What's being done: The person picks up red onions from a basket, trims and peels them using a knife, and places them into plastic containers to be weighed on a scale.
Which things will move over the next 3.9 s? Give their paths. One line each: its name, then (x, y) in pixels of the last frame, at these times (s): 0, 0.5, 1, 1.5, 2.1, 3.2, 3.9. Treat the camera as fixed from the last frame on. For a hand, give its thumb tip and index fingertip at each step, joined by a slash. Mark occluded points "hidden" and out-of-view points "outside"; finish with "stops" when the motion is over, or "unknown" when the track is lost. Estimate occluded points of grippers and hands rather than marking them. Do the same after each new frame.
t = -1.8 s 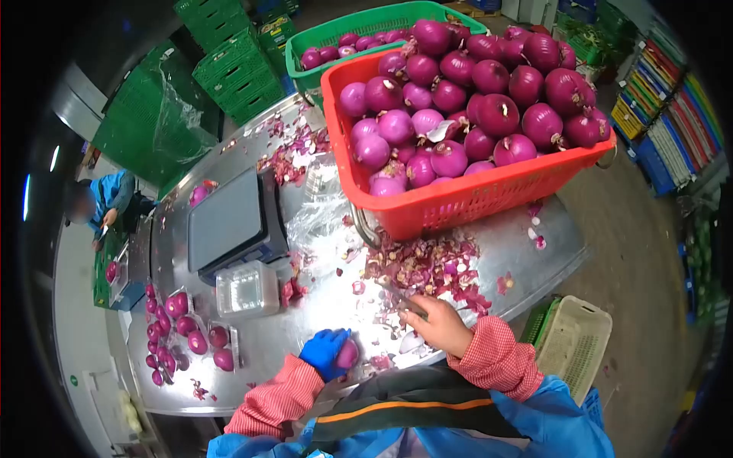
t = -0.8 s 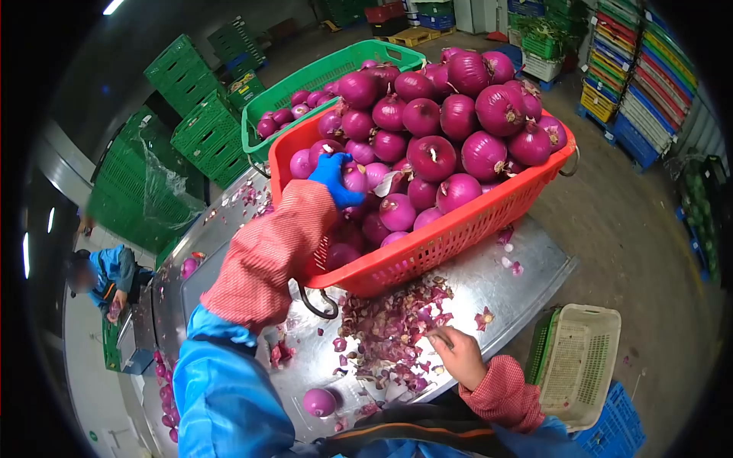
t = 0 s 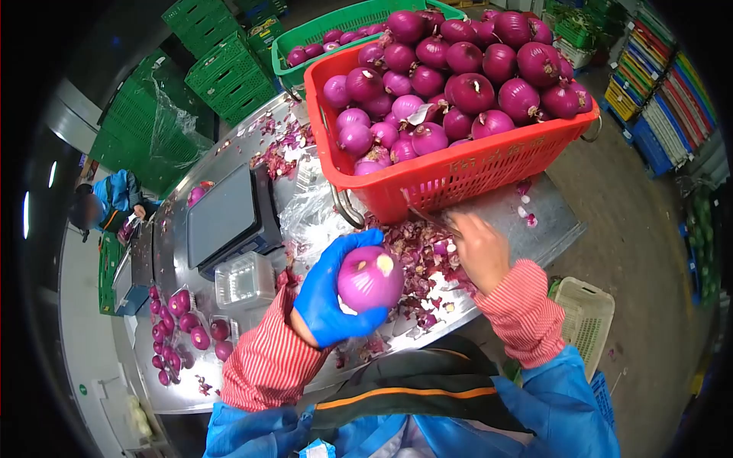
knife: (433, 222) (430, 247) (418, 269) (400, 270) hidden hidden hidden
light purple onion: (370, 279) (389, 270) (383, 291) (406, 301) (193, 281) stops
clear plastic tray: hidden hidden hidden hidden (318, 338) (196, 293) (196, 293)
clear plastic tray: hidden hidden hidden hidden (237, 282) (231, 282) (212, 278)
left hand: (387, 314)/(372, 237) (406, 300)/(378, 234) (383, 305)/(380, 263) (357, 308)/(342, 266) (294, 338)/(288, 321) (207, 332)/(203, 330) (190, 307)/(180, 303)
right hand: (455, 236)/(453, 218) (417, 268)/(405, 274) (435, 267)/(430, 247) (388, 306)/(384, 279) (348, 332)/(347, 308) (251, 304)/(247, 300) (233, 294)/(231, 294)

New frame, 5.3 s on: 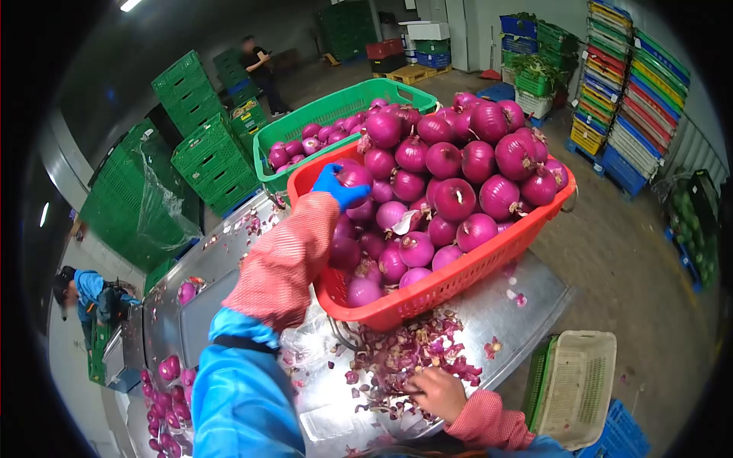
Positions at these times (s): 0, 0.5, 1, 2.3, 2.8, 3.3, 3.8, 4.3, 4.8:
knife: (403, 392) (379, 365) (408, 356) (370, 390) (377, 394) (413, 373) (445, 361) (383, 385) (417, 378)
dark red onion: (353, 179) (345, 357) (343, 394) (364, 413) (311, 428) stops
light purple onion: (343, 255) (343, 255) (343, 255) (343, 255) (343, 255) (355, 246) (370, 235) (367, 389) (378, 393)
left hand: (365, 190)/(338, 165) (316, 356)/(350, 316) (333, 405)/(332, 355) (382, 435)/(356, 385) (316, 437)/(298, 405) (349, 256)/(356, 222) (378, 257)/(373, 216) (372, 413)/(370, 354) (369, 405)/(373, 360)
right hand: (412, 388)/(415, 381) (410, 368)/(399, 347) (421, 370)/(416, 349) (371, 411)/(369, 390) (381, 411)/(384, 403) (412, 386)/(416, 379) (441, 371)/(442, 368) (418, 378)/(409, 364) (412, 399)/(414, 368)

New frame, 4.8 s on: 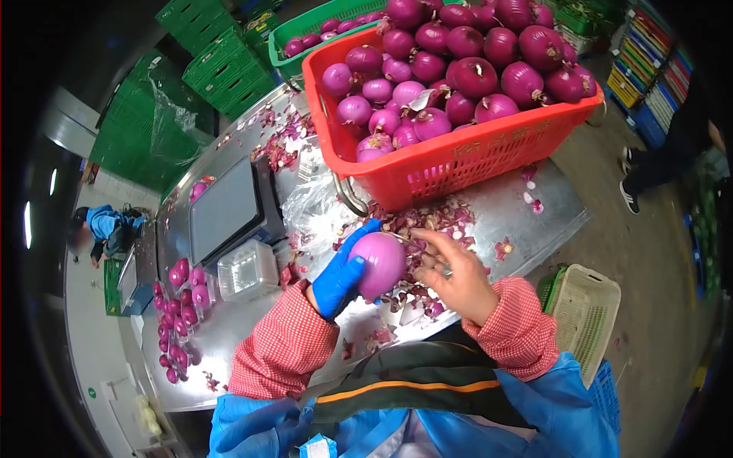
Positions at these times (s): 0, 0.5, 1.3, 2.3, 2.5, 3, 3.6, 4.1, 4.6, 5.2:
knife: (421, 248) (382, 281) (373, 286) (242, 295) (237, 298) (249, 300) (370, 304) (410, 277) (419, 180) (376, 277)
dark red onion: (302, 316) (302, 316) (291, 317) (204, 348) stops
light purple onion: (377, 263) (374, 281) (328, 315) (205, 329) stops
dark red onion: (364, 61) (364, 61) (364, 61) (364, 61) (364, 61) (364, 61) (365, 62) (362, 55) (365, 208) (366, 280)
clear plastic tray: hidden hidden (309, 318) (206, 340) stops
clear plastic tray: hidden hidden (240, 270) (229, 270) (222, 272) (232, 264) hidden hidden hidden hidden
left hand: (365, 269)/(376, 227) (386, 305)/(368, 253) (333, 341)/(311, 299) (216, 309)/(186, 298) (212, 306)/(187, 296) (221, 279)/(211, 269) (350, 86)/(357, 44) (370, 66)/(359, 33) (342, 224)/(363, 171) (358, 290)/(361, 248)
right hand: (413, 272)/(419, 237) (408, 278)/(403, 259) (372, 292)/(372, 284) (255, 285)/(253, 281) (254, 283)/(251, 282) (269, 290)/(269, 281) (396, 304)/(393, 283) (426, 271)/(429, 260) (408, 209)/(401, 191) (409, 266)/(402, 250)

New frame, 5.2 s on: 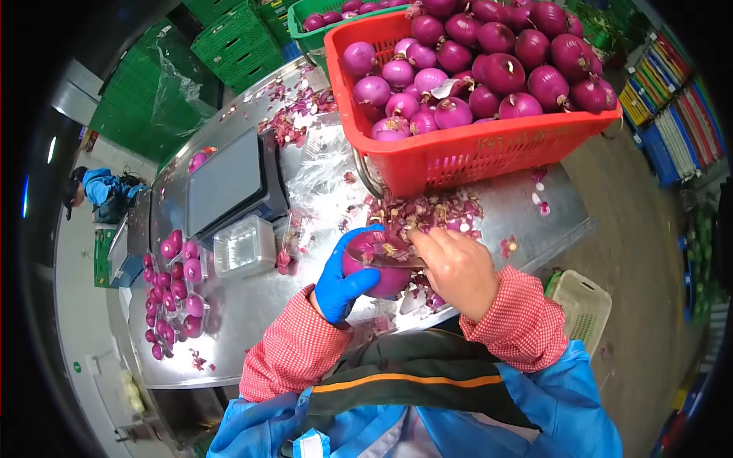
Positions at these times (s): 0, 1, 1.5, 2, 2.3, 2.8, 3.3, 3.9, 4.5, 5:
knife: (392, 262) (430, 251) (421, 246) (400, 270) (425, 252) (412, 251) (412, 258) (455, 233) (447, 258) (459, 241)
dark red onion: (378, 264) (385, 249) (384, 251) (391, 278) (392, 271) (350, 287) (336, 296) stops
left hand: (374, 275)/(377, 230) (374, 241)/(378, 218) (394, 270)/(372, 218) (397, 294)/(395, 247) (402, 292)/(393, 240) (358, 311)/(346, 260) (333, 152)/(337, 111) (380, 58)/(368, 52) (378, 56)/(366, 52) (368, 72)/(370, 39)
right hand: (426, 254)/(421, 237) (412, 263)/(414, 220) (426, 258)/(428, 241) (436, 256)/(424, 235) (418, 261)/(419, 235) (402, 278)/(405, 279) (412, 267)/(416, 262) (456, 240)/(458, 238) (444, 264)/(447, 263) (458, 247)/(460, 247)

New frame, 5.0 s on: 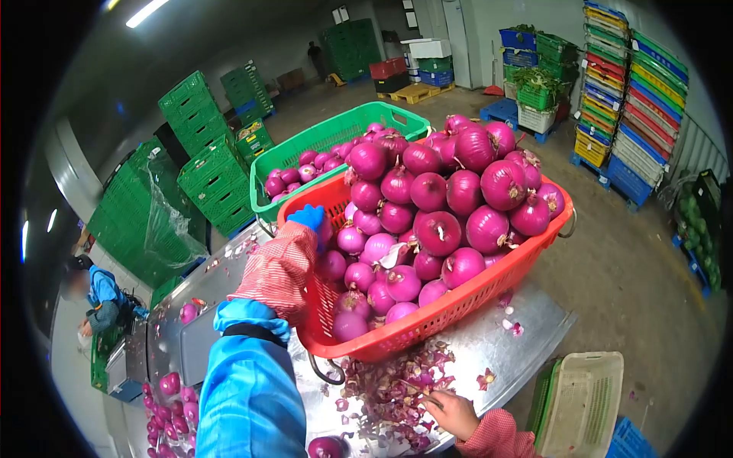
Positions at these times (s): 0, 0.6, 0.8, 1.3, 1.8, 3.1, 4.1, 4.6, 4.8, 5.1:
knife: (426, 397) (356, 398) (343, 423) (389, 420) (396, 420) (373, 426) (266, 457) (293, 422) (285, 432) outside
dark red onion: (325, 448) (325, 448) (325, 448) (325, 448) (325, 448) (325, 448) outside outside stops
light purple onion: (323, 229) (329, 399) (328, 428) (351, 428) (356, 422) (369, 450) outside (219, 451) hidden hidden
clear plastic tray: (337, 453) (337, 453) (337, 453) (337, 453) (337, 453) (337, 453) outside outside hidden hidden
clear plastic tray: hidden hidden hidden hidden hidden hidden (284, 404) (290, 397) (280, 405) (293, 442)
left hand: (322, 246)/(320, 209) (337, 416)/(335, 349) (336, 444)/(338, 390) (318, 425)/(362, 413) (370, 438)/(343, 397) outside/(337, 445) outside (196, 453)/(185, 446) (195, 432)/(185, 423) (202, 401)/(196, 389)
right hand: (424, 404)/(429, 401) (394, 396)/(384, 382) (383, 414)/(371, 403) (381, 438)/(381, 403) (398, 425)/(400, 413) (366, 454)/(366, 431) outside (314, 423)/(311, 419) (303, 430)/(303, 429) outside/(310, 454)

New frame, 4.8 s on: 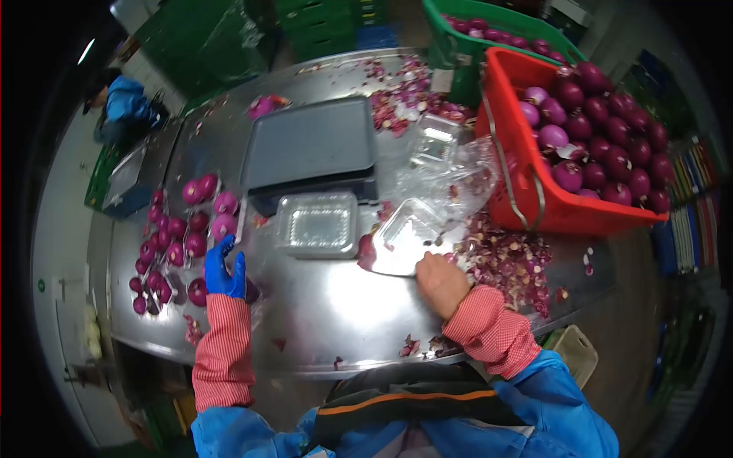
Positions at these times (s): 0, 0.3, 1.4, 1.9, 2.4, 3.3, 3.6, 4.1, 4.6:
knife: (395, 275) (387, 319) (519, 297) (605, 257) (568, 280) (556, 290) (549, 275) (543, 278) (524, 280)
light purple onion: hidden hidden hidden (647, 206) (591, 292) (576, 289) (570, 296) (461, 303) (490, 289)
clear plastic tray: (410, 238) (405, 290) hidden hidden hidden hidden hidden (452, 313) (452, 313)
left hand: (237, 256)/(227, 241) (331, 202)/(336, 179) (519, 131)/(522, 104) (620, 196)/(596, 165) (566, 319)/(567, 253) (560, 313)/(551, 255) (554, 317)/(545, 268) (454, 325)/(448, 275) (501, 226)/(519, 189)
right hand: (425, 277)/(425, 275) (412, 323)/(418, 310) (531, 305)/(536, 296) (601, 267)/(595, 263) (575, 285)/(585, 269) (568, 303)/(575, 288) (561, 290)/(563, 278) (536, 293)/(529, 295) (525, 296)/(521, 294)

